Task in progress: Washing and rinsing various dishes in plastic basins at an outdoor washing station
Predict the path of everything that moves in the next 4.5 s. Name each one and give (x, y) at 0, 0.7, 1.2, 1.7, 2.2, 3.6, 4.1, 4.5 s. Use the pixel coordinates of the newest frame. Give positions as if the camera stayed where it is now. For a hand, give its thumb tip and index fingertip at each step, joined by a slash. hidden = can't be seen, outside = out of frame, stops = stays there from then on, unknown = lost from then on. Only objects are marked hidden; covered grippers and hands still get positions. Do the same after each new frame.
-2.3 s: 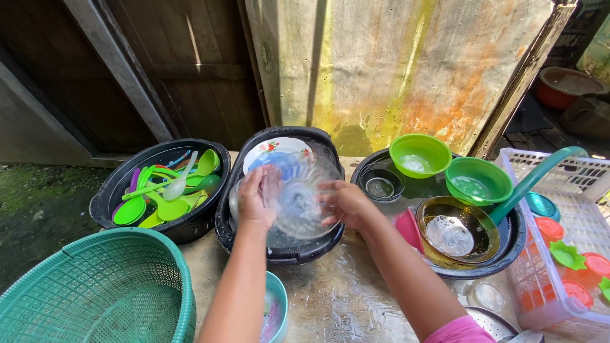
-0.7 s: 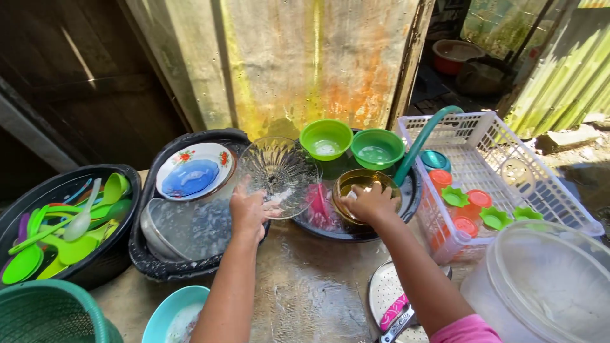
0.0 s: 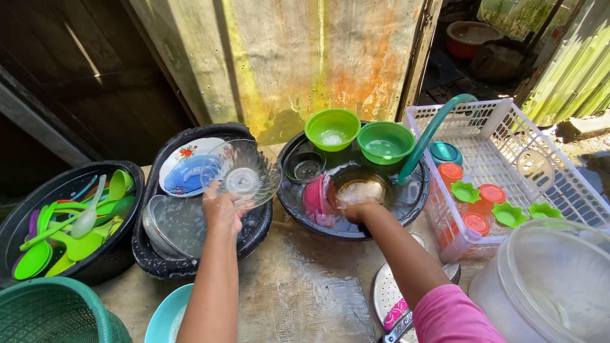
clear patterned glass dish: (243, 177) (339, 171) (345, 187) (337, 177) (349, 195) stops
lime green plastic bowl: (333, 130) (333, 130) (333, 130) (333, 130) (329, 125) (326, 153) (336, 140) (326, 125)
dark green plastic bowl: (386, 142) (386, 142) (386, 142) (386, 142) (377, 145) (377, 159) (378, 158) (371, 150)
left hand: (232, 198)/(213, 182) (319, 177)/(314, 155) (323, 185)/(314, 177) (342, 206)/(349, 189) (330, 151)/(333, 139) (341, 179)/(340, 177) (319, 135)/(324, 138) (346, 139)/(341, 134)
right hand: (338, 206)/(343, 199) (365, 167)/(365, 177) (362, 185)/(367, 177) (352, 188)/(361, 177) (363, 174)/(363, 171) (363, 184)/(363, 187) (359, 164)/(364, 170) (353, 165)/(360, 168)

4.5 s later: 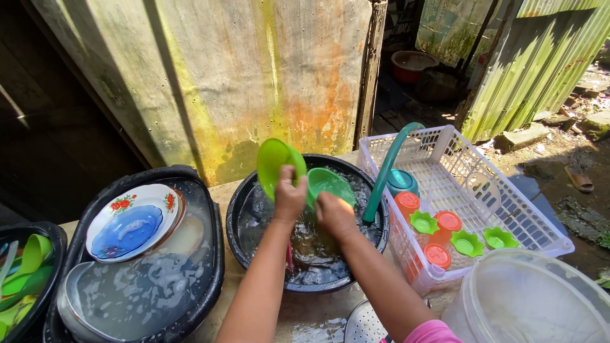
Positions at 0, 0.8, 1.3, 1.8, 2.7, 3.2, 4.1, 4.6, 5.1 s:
lime green plastic bowl: (279, 169) (291, 194) (295, 179) (283, 185) (283, 179) (318, 191) (315, 196) (441, 89) (442, 164)
dark green plastic bowl: (330, 190) (340, 193) (329, 194) (339, 190) (326, 187) (345, 195) hidden hidden hidden
left hand: (303, 177)/(298, 172) (305, 223)/(307, 209) (295, 181)/(295, 175) (304, 214)/(307, 196) (263, 177)/(266, 172) (277, 179)/(279, 182) (273, 178)/(277, 182) (270, 176)/(276, 179) (283, 179)/(286, 181)
right hand: (314, 203)/(322, 205) (323, 223)/(324, 225) (327, 200)/(330, 204) (324, 213)/(323, 211) (336, 186)/(333, 186) (346, 180)/(342, 181) (321, 193)/(339, 176) (464, 99)/(478, 106) (455, 157)/(475, 173)

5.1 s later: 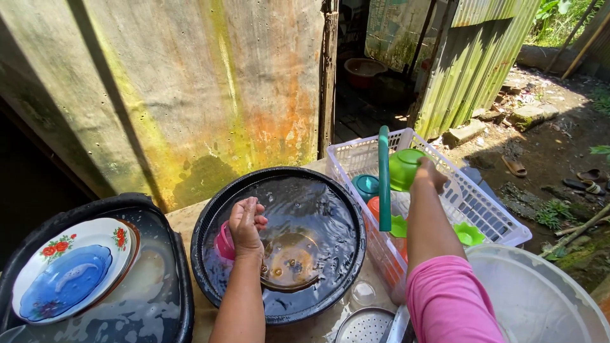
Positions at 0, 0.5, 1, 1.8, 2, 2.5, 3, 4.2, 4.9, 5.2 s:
lime green plastic bowl: (406, 170) (368, 181) stops
green water hose: (384, 167) (384, 167) (341, 156) (320, 157) (312, 157) (324, 162) (338, 165) (320, 147) (309, 151) (322, 152)
left hand: (250, 197)/(254, 199) (252, 197)/(255, 199) (256, 195)/(257, 198) (264, 199)/(263, 200) (272, 201)/(269, 203) (274, 201)/(271, 204) (281, 204)/(276, 207) stops
right hand: (414, 158)/(433, 172) (398, 139)/(399, 160) (342, 137)/(343, 139) (316, 159)/(330, 149) (312, 161)/(330, 151) (333, 159)/(347, 154) (343, 160)/(353, 163) (320, 151)/(326, 145) (315, 153)/(337, 140) (331, 146)/(345, 150)

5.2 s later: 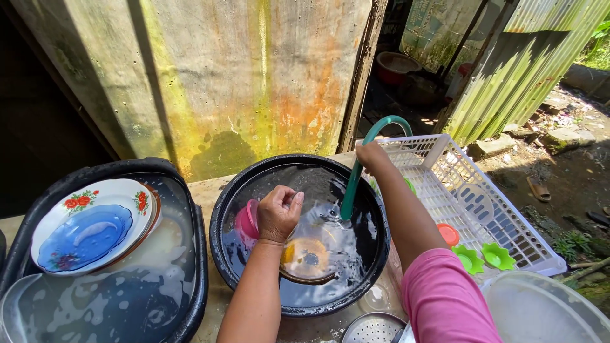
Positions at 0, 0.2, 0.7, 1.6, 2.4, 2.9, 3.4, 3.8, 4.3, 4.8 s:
green water hose: (362, 155) (369, 156) (384, 161) (375, 153) (340, 172) (348, 181) (344, 185) (348, 184) (352, 185) (355, 191)
left hand: (301, 193)/(294, 197) (300, 193)/(293, 196) (303, 193)/(296, 196) (304, 195)/(297, 198) (309, 191)/(302, 195) (305, 193)/(297, 198) (301, 195)/(295, 200) (299, 195)/(294, 200) (288, 194)/(286, 199) (296, 213)/(294, 213)
right hand: (358, 145)/(371, 150) (370, 150)/(375, 158) (380, 155)/(389, 165) (369, 146)/(374, 142) (326, 167)/(331, 165) (343, 183)/(350, 180) (336, 192)/(347, 182) (340, 192)/(354, 183) (346, 187)/(362, 180) (295, 258)/(304, 251)

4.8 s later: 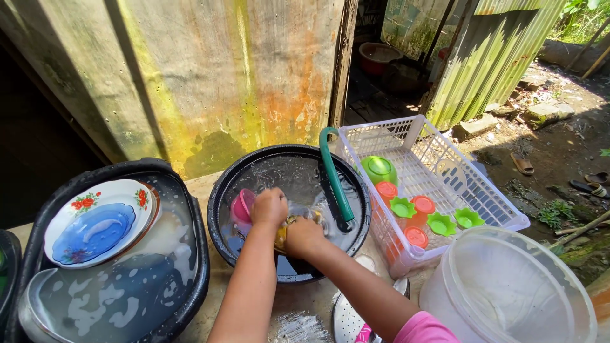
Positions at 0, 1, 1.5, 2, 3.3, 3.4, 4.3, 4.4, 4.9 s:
small pink plastic bowl: (243, 207) (239, 211) (231, 217) (252, 186) (273, 172) (278, 178) (282, 185) (278, 189) (282, 195)
left hand: (283, 198)/(281, 199) (265, 209)/(265, 207) (251, 193)/(247, 193) (239, 178)/(241, 182) (267, 182)/(262, 184) (256, 184)/(255, 183) (290, 195)/(289, 196) (285, 201)/(282, 198) (282, 197)/(279, 197)
right hand: (284, 239)/(293, 232) (302, 218)/(307, 215) (304, 220)/(310, 212) (308, 217)/(309, 216) (279, 191)/(299, 161) (287, 191)/(296, 176) (297, 175)/(301, 173) (294, 177)/(296, 176) (292, 183)/(294, 188)

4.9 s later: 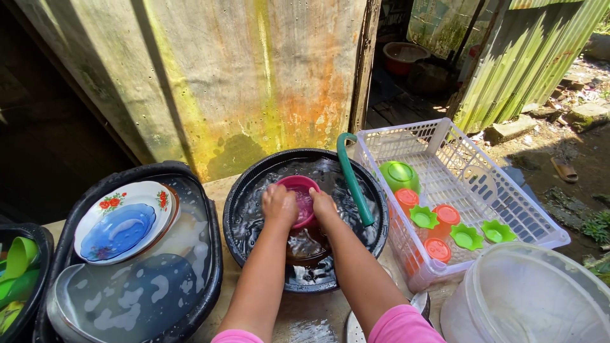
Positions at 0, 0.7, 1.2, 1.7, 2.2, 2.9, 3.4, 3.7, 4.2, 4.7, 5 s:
clear patterned glass dish: (307, 242) (307, 242) (307, 242) (307, 242) (307, 242) (307, 241) (304, 234) (305, 230) (307, 235) (304, 235) (299, 226)
small pink plastic bowl: (297, 200) (298, 186) (296, 189) (396, 134) (399, 167) (404, 177) stops
left hand: (297, 202)/(294, 201) (283, 193)/(279, 191) (276, 225)/(273, 227) (282, 221)/(276, 228) (287, 218)/(280, 226) (283, 231)/(275, 229) (271, 219)/(266, 218) (275, 217)/(269, 215) (317, 225)/(307, 217) (317, 222)/(301, 210) (329, 244)/(319, 231)
right hand: (308, 188)/(310, 193) (297, 193)/(312, 167) (291, 202)/(289, 178) (383, 150)/(390, 126) (395, 181)/(389, 163) (328, 222)/(331, 215) (326, 213)/(331, 211) (325, 222)/(320, 199) (318, 214)/(315, 192) (318, 199)/(313, 192) (319, 197)/(314, 198)

